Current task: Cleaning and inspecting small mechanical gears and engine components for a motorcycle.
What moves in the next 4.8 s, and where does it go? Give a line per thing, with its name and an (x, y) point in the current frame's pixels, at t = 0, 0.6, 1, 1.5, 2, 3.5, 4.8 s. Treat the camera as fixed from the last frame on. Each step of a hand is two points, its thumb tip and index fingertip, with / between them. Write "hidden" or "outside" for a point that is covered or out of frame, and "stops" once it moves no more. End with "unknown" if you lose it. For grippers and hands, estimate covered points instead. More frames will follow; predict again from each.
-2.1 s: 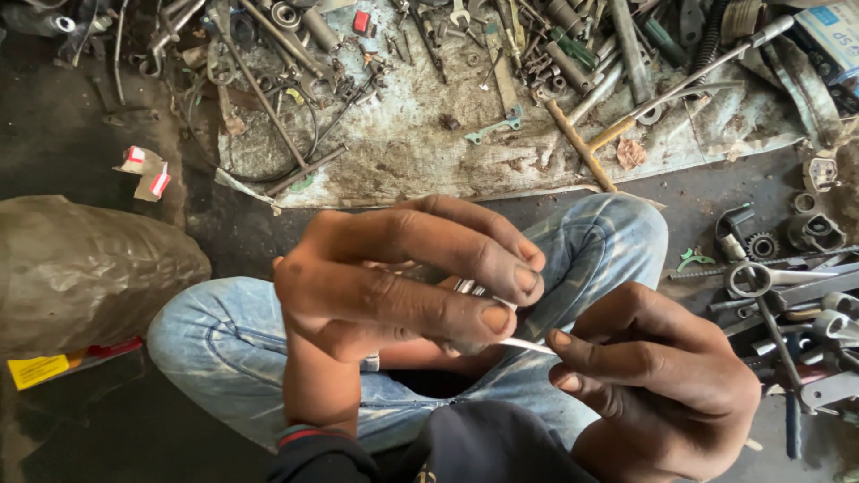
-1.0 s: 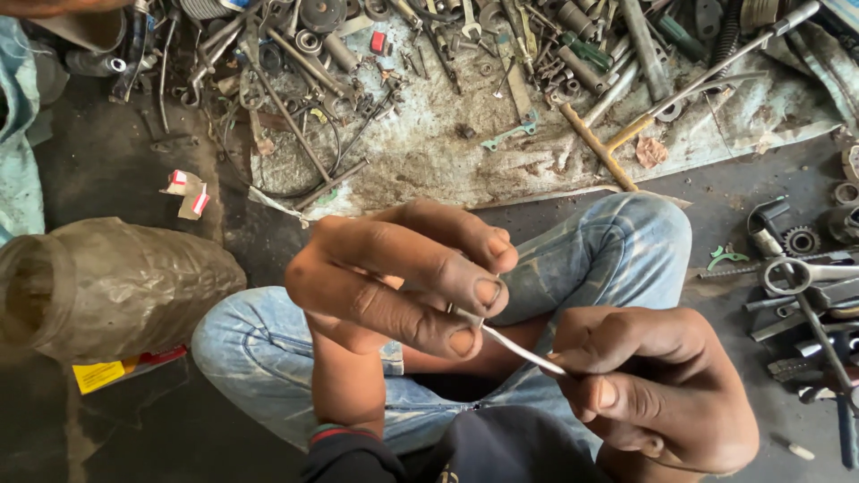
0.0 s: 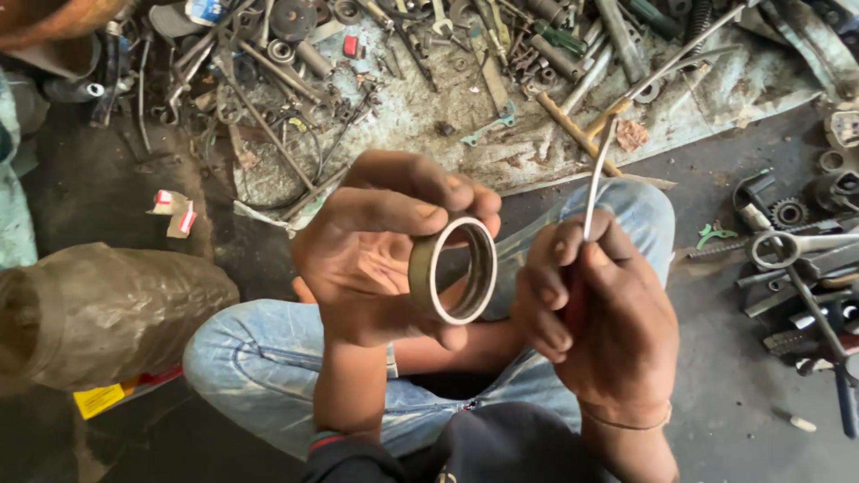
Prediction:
steel bearing ring: (455, 272) (511, 284) (519, 287) (562, 305) (549, 350) (493, 298) (476, 302)
red-handled flat screwdriver: (587, 233) (603, 260) (641, 262) (696, 282) (723, 353) (584, 293) (554, 305)
left hand: (444, 337)/(428, 218) (526, 344)/(465, 234) (525, 347)/(475, 235) (545, 346)/(497, 301) (534, 398)/(550, 252) (470, 339)/(485, 251) (483, 346)/(473, 232)
right hand: (608, 249)/(569, 256) (579, 329)/(539, 254) (567, 327)/(565, 255) (622, 325)/(602, 271) (624, 340)/(590, 318) (578, 300)/(610, 258) (578, 300)/(576, 275)

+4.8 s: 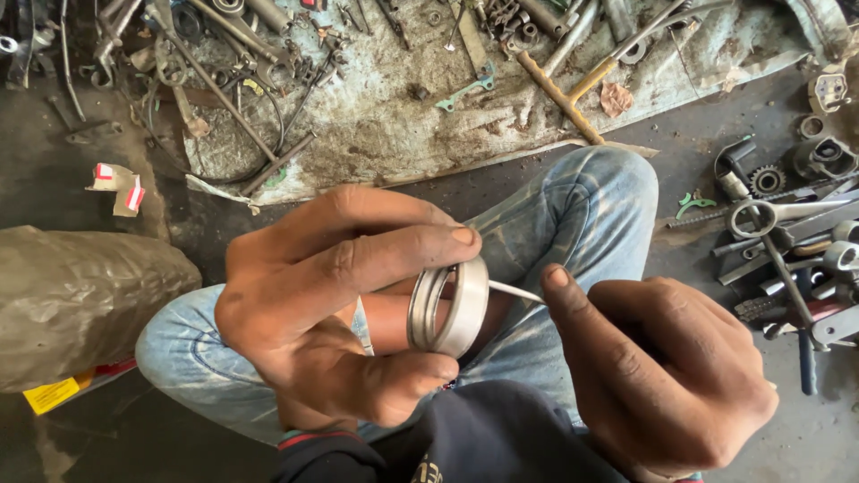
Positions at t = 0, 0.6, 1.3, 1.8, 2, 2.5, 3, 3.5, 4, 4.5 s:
steel bearing ring: (448, 309) (446, 304) (450, 280) (460, 293) (457, 311) (448, 329) (514, 277) (471, 264) (525, 287) (549, 303)
red-handled flat screwdriver: (538, 299) (525, 303) (519, 300) (524, 325) (522, 348) (515, 365) (510, 382) (616, 248) (640, 261) (651, 243)
left hand: (457, 361)/(444, 225) (448, 352)/(451, 237) (434, 330)/(462, 222) (422, 345)/(483, 240) (407, 366)/(473, 257) (396, 375)/(455, 294) (465, 315)/(502, 272) (411, 292)/(459, 204) (475, 335)/(490, 210) (536, 373)/(487, 268)
right hand: (564, 291)/(563, 267) (547, 303)/(541, 273) (538, 316)/(525, 270) (544, 350)/(515, 313) (545, 371)/(502, 336) (539, 389)/(505, 368) (540, 423)/(498, 432) (647, 274)/(577, 293) (605, 325)/(563, 293) (648, 284)/(577, 263)

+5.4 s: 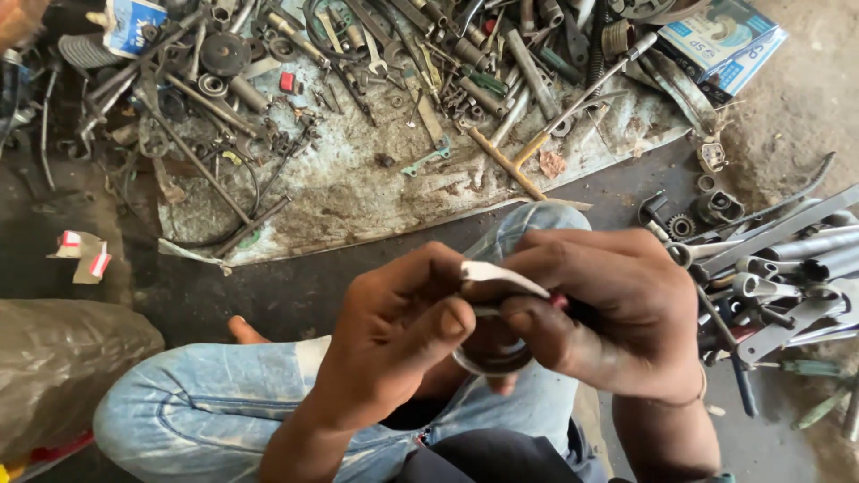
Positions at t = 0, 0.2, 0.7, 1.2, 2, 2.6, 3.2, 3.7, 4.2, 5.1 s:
steel bearing ring: (494, 341) (495, 317) (462, 294) (465, 308) (467, 333) (466, 336) (460, 342) (461, 376) (463, 373) (445, 341)
red-handled flat screwdriver: (534, 288) (541, 269) (647, 296) (608, 354) (576, 368) (570, 332) (567, 342) (558, 357) (568, 358) (539, 349)
left hand: (448, 321)/(483, 302) (428, 303)/(485, 305) (396, 302)/(449, 256) (417, 349)/(480, 210) (452, 404)/(472, 314) (454, 413)/(467, 305) (417, 434)/(459, 267) (449, 479)/(466, 301) (463, 465)/(470, 310) (444, 404)/(462, 292)
right hand: (522, 302)/(505, 276) (526, 290)/(500, 256) (654, 318)/(585, 311) (602, 376)/(556, 341) (582, 390)/(564, 344) (572, 339)/(578, 313) (570, 343)/(570, 320) (563, 358)/(563, 335) (578, 369)/(577, 335) (588, 385)/(551, 335)

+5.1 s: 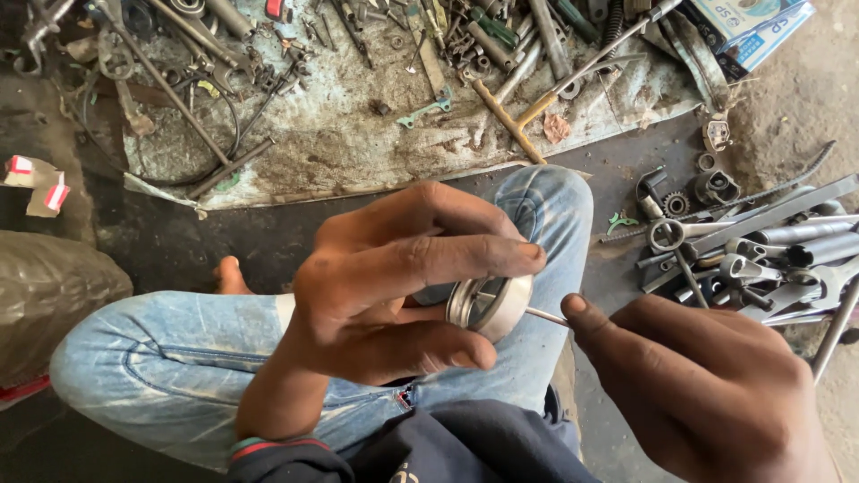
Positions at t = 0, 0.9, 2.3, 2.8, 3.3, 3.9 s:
steel bearing ring: (490, 303) (461, 354) (366, 341) (432, 264) (395, 208) (411, 249)
red-handled flat screwdriver: (560, 319) (513, 376) (455, 383) (436, 303) (494, 304) (519, 287)
left hand: (485, 373)/(512, 250) (408, 389)/(492, 317) (311, 372)/(309, 369) (381, 277)/(385, 261) (361, 241)/(372, 148) (351, 322)/(407, 172)
right hand: (606, 358)/(576, 305) (545, 403)/(535, 375) (487, 417)/(474, 398) (467, 324)/(460, 335) (518, 317)/(486, 318) (496, 305)/(519, 280)

